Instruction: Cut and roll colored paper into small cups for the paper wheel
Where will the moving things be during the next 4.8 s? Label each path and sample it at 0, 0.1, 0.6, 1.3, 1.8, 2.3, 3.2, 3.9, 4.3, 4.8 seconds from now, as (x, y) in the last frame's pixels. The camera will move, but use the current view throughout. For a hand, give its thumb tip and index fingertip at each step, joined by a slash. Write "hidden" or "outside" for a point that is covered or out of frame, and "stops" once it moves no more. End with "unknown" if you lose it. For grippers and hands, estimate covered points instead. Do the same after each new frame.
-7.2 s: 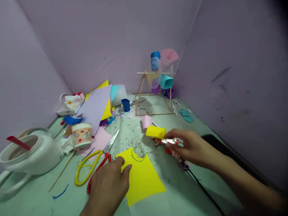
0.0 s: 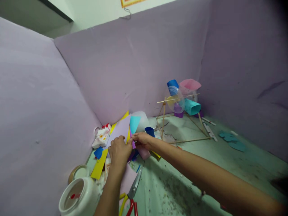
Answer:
large lavender paper sheet: (121, 130) (120, 130) (117, 121) (117, 121) (118, 120) (113, 122) (113, 122) (107, 118) (105, 117) (101, 122)
large yellow paper sheet: (125, 118) (125, 117) (119, 131) (118, 132) (119, 126) (117, 125) (116, 125) (106, 133) (105, 133) (102, 134)
large purple paper sheet: hidden (130, 140) (127, 135) (126, 135) (121, 134) (119, 133) (117, 131) (106, 139) (106, 138) (103, 139)
turquoise paper sheet: (135, 124) (135, 124) (135, 124) (135, 124) (135, 124) (130, 131) (123, 127) (115, 125) (113, 125) (109, 126)
left hand: (129, 139)/(125, 138) (125, 140)/(123, 140) (110, 141)/(111, 141) (112, 142)/(113, 137) (118, 139)/(117, 140) (114, 139)/(113, 139) (115, 138)/(112, 140) (110, 141)/(107, 142) (108, 140)/(106, 142) (106, 140)/(104, 143)

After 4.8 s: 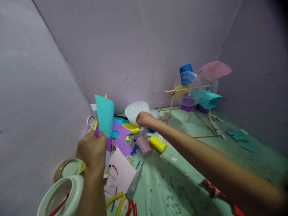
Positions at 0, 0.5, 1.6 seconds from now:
large lavender paper sheet: (94, 110) (97, 107) (103, 105)
large yellow paper sheet: (95, 125) (97, 124) (110, 149)
large purple paper sheet: (97, 130) (99, 129) (109, 116)
turquoise paper sheet: (105, 115) (106, 115) (125, 121)
left hand: (101, 132)/(98, 135) (103, 132)/(101, 134) (96, 125)/(102, 124)
right hand: (135, 121)/(136, 119) (129, 124)/(131, 123) (128, 116)/(129, 120)

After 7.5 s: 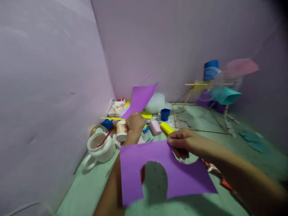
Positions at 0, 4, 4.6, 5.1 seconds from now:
purple paper with two cutouts: (162, 168) (118, 112) stops
small pink paper cup: (155, 127) (163, 176) (159, 182) hidden
right hand: (166, 145)/(176, 153) (146, 106)/(144, 107) (168, 114)/(168, 116) (147, 111)/(149, 115)

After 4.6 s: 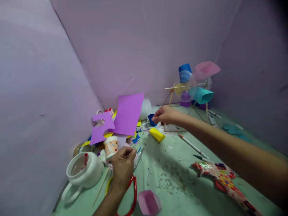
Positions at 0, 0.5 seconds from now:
left hand: (134, 150)/(135, 154) (142, 140)/(138, 150)
right hand: (152, 120)/(154, 122) (134, 120)/(137, 123)

